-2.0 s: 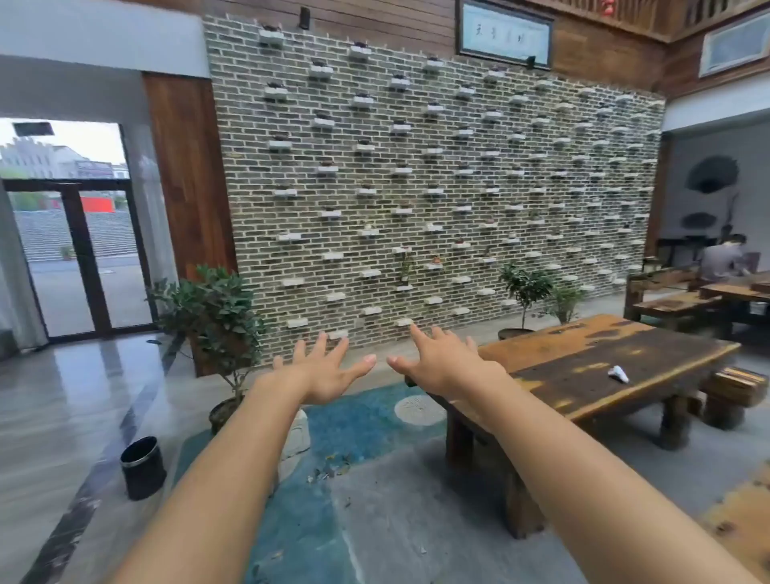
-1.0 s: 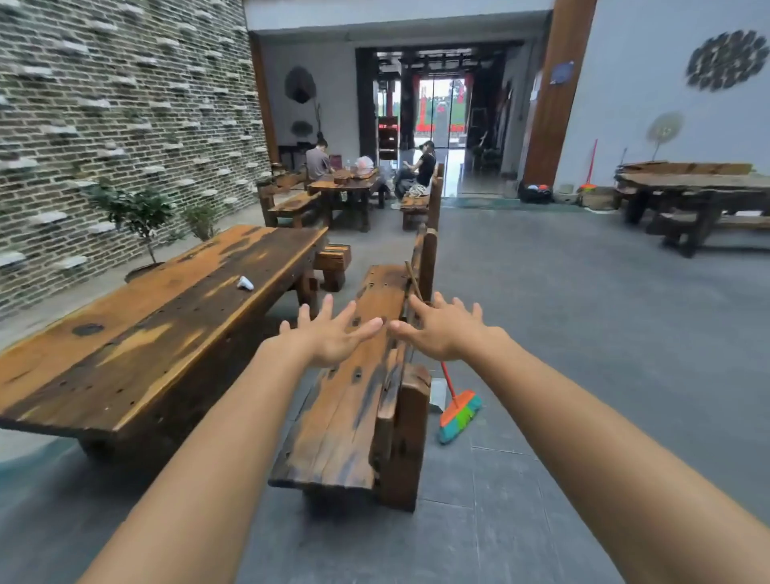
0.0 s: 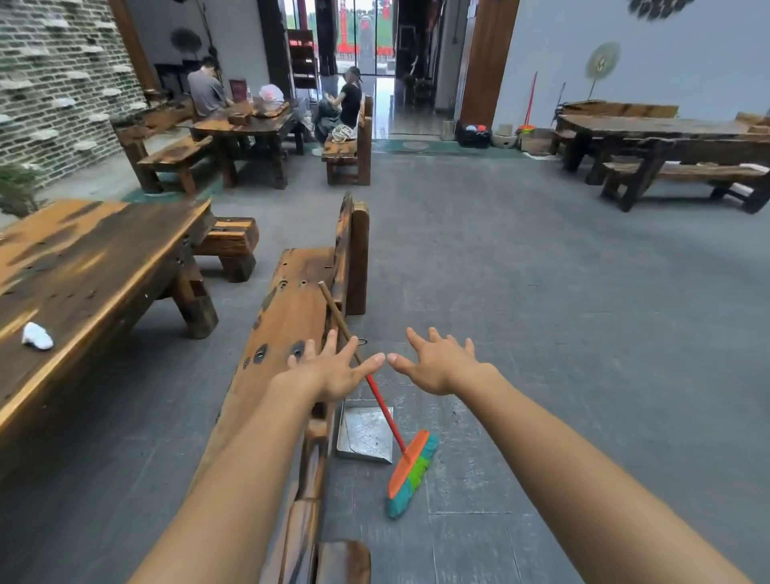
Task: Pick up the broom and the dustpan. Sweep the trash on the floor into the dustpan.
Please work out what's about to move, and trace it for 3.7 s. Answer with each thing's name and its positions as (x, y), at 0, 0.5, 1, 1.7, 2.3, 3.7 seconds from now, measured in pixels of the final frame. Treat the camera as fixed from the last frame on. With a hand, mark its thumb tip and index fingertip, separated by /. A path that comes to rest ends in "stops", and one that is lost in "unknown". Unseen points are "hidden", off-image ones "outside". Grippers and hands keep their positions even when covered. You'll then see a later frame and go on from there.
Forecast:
orange broom with wooden handle: (387, 415) (387, 415) (375, 395) (402, 464) (443, 461) (348, 181)
long-handled metal dustpan: (365, 432) (365, 432) (346, 322) (369, 334) (378, 340) (424, 141)
left hand: (388, 357)/(358, 335) (388, 286)/(370, 288) (343, 299)/(332, 297) (363, 331)/(361, 330) (379, 330)/(369, 333) outside
right hand: (388, 356)/(409, 328) (377, 280)/(383, 268) (317, 286)/(313, 282) (398, 349)/(399, 352) (441, 373)/(443, 377) (456, 195)/(473, 220)

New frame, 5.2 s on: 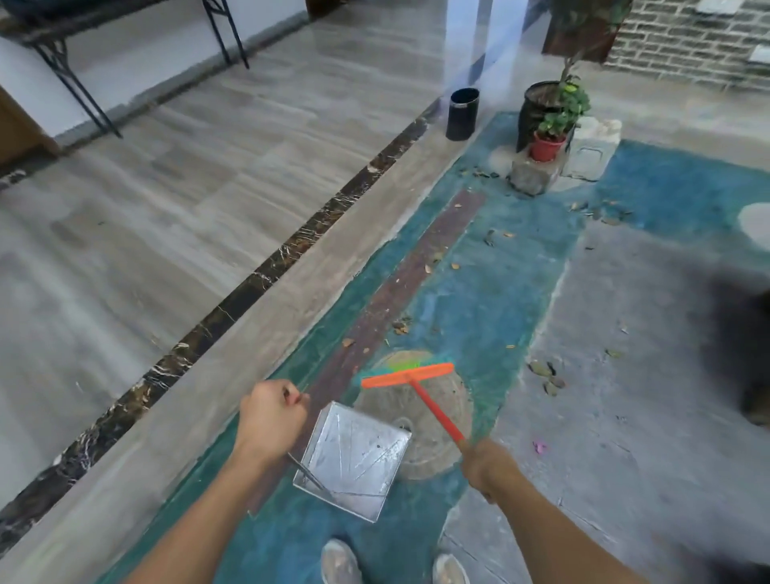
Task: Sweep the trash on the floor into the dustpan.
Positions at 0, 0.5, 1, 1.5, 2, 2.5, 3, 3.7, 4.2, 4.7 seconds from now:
orange broom with wooden handle: (440, 415) (360, 329) (337, 290) (383, 290) (362, 291) (397, 263) (420, 265) (433, 221) (425, 241) (424, 239)
long-handled metal dustpan: (353, 460) (306, 337) (273, 283) (280, 275) (288, 251) (313, 238) (331, 228) (351, 231) (361, 231) (358, 230)
left hand: (304, 400)/(287, 413) (288, 319)/(270, 317) (258, 281)/(240, 274) (269, 251)/(247, 245) (281, 228)/(261, 218) (312, 222)/(293, 212) (329, 214)/(313, 202) (340, 222)/(323, 214) stops
right hand: (467, 454)/(464, 457) (374, 366)/(378, 373) (360, 308)/(361, 308) (417, 289)/(417, 292) (399, 281)/(395, 282) (432, 251)/(429, 255) (459, 260)/(457, 265) (449, 237)/(448, 240) (431, 255)/(433, 263) (429, 255)/(433, 261)

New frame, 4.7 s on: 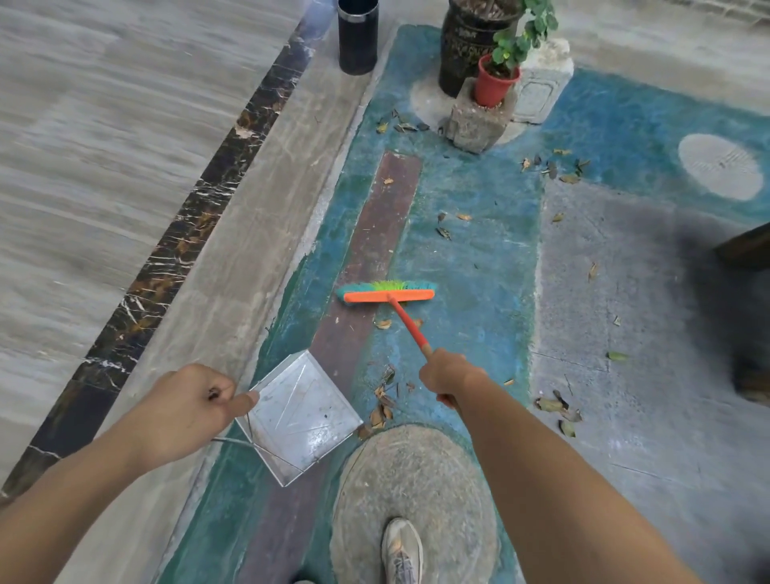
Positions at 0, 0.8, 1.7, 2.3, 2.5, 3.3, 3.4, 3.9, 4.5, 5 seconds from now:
orange broom with wooden handle: (411, 328) (390, 377) (417, 466) (518, 503) (608, 514) (682, 490) (674, 486) (652, 442) (671, 461) (647, 502)
long-handled metal dustpan: (298, 417) (245, 501) (255, 530) (342, 566) (440, 529) (663, 405) (656, 395) (556, 342) (573, 313) (593, 322)
left hand: (257, 395)/(203, 412) (214, 459)/(135, 485) (235, 484)/(157, 509) (360, 477)/(305, 487) (448, 450)/(404, 451) (637, 345)/(626, 319) (638, 337)/(627, 308) (588, 316)/(575, 282) (589, 280)/(582, 251) (606, 275)/(595, 247)
right hand: (436, 368)/(438, 365) (407, 420)/(417, 410) (446, 527)/(457, 539) (556, 583)/(531, 580) outside (686, 557)/(672, 542) (680, 556)/(671, 544) (626, 485)/(612, 487) (648, 507)/(617, 509) (617, 541)/(591, 545)

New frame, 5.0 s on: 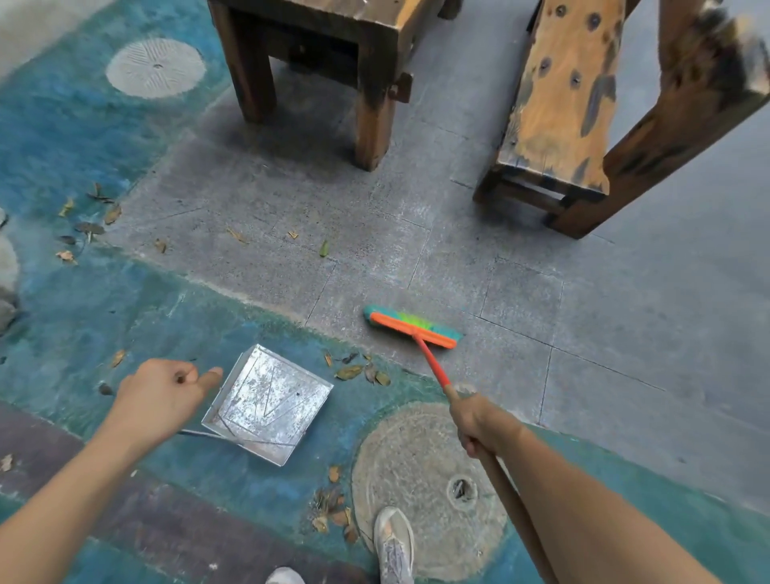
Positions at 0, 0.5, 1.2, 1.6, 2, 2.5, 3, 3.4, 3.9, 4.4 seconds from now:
orange broom with wooden handle: (436, 365) (418, 356) (380, 349) (369, 334) (360, 405) (307, 380) (330, 440) (373, 420) (325, 522) (262, 363)
long-handled metal dustpan: (268, 405) (256, 428) (211, 462) (198, 460) (190, 473) (157, 500) (114, 541) (110, 546) (107, 577) (91, 581)
pile of dry leaves: (333, 508) (333, 508) (333, 508) (333, 508) (333, 508) (333, 508) (333, 508) (333, 508) (309, 519) (288, 535)
small pink scrap: (437, 332) (437, 332) (437, 332) (437, 332) (437, 332) (437, 332) (437, 332) (437, 332) (304, 510) (309, 507)
left hand: (218, 370)/(172, 399) (224, 396)/(172, 425) (185, 422)/(122, 457) (164, 432)/(105, 465) (151, 429)/(84, 461) (117, 456)/(35, 505) (79, 477)/outside (64, 496)/outside (68, 515)/outside (14, 552)/outside
right hand: (460, 412)/(461, 425) (434, 378)/(443, 422) (409, 356)/(409, 357) (393, 346)/(394, 345) (394, 417)/(389, 432) (339, 393)/(331, 419) (386, 445)/(388, 450) (401, 438)/(402, 450) (395, 557)/(378, 562) (305, 382)/(302, 398)

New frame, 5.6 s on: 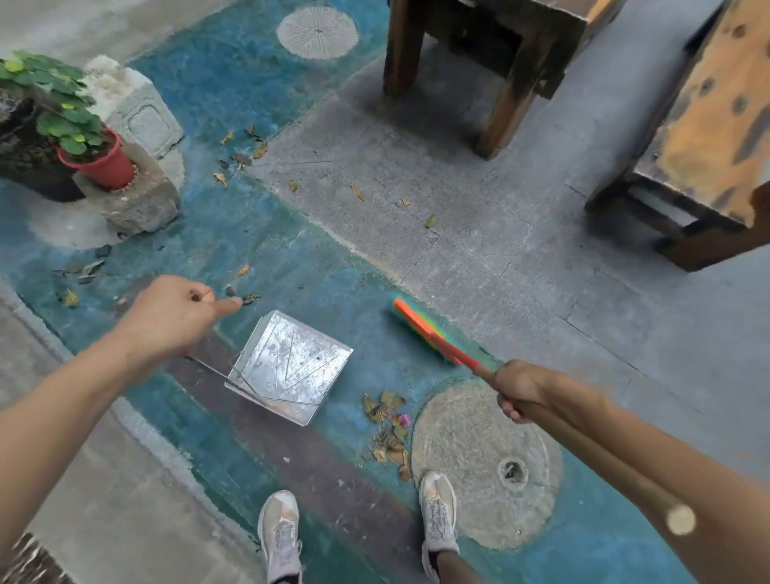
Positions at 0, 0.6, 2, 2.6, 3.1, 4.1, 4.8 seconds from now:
orange broom with wooden handle: (462, 358) (497, 571) (305, 301) (384, 242) (444, 129) (395, 170) (372, 220)
long-handled metal dustpan: (290, 366) (356, 378) (144, 165) (188, 155) (338, 129) (270, 153) (227, 153)
pile of dry leaves: (389, 430) (389, 430) (339, 335) (347, 343) stops
small pink scrap: (404, 420) (404, 420) (365, 314) (373, 323) (378, 330) stops
left hand: (241, 303)/(185, 318) (338, 308)/(296, 291) (131, 134)/(112, 107) (201, 98)/(162, 60) (300, 118)/(275, 91) (252, 150)/(227, 131) (203, 143)/(171, 124)
right hand: (485, 372)/(493, 389) (504, 579)/outside (312, 300)/(319, 312) (426, 253)/(419, 266) (464, 154)/(457, 160) (409, 192)/(411, 191) (401, 242)/(393, 232)

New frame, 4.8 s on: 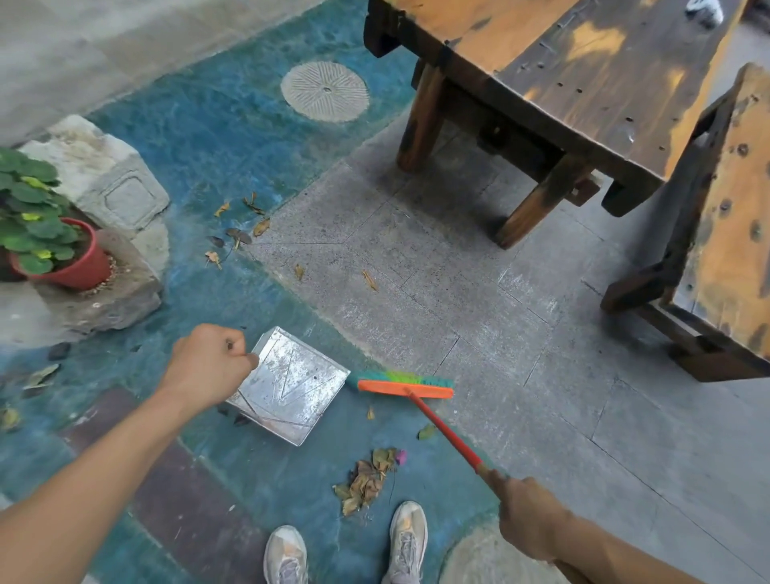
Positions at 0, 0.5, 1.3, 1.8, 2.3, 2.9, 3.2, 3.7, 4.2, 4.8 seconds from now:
orange broom with wooden handle: (455, 440) (465, 498) (409, 316) (276, 179) (264, 188) (277, 195) (271, 209) (302, 197) (303, 237) (333, 208)
long-handled metal dustpan: (289, 385) (291, 405) (239, 362) (253, 296) (247, 282) (228, 278) (230, 280) (251, 271) (243, 279) (237, 336)
left hand: (251, 360)/(218, 364) (258, 364)/(229, 365) (189, 351)/(153, 351) (209, 333)/(181, 333) (215, 319)/(176, 330) (166, 277)/(145, 280) (179, 289)/(158, 290) (157, 270)/(142, 251) (144, 278)/(126, 253) (98, 325)/(61, 310)
right hand: (509, 503)/(482, 459) outside/(495, 536) (443, 371)/(443, 370) (315, 209)/(315, 207) (298, 211)/(284, 195) (331, 206)/(333, 215) (326, 221)/(310, 221) (359, 188)/(358, 200) (368, 237)/(331, 233) (397, 207)/(390, 217)

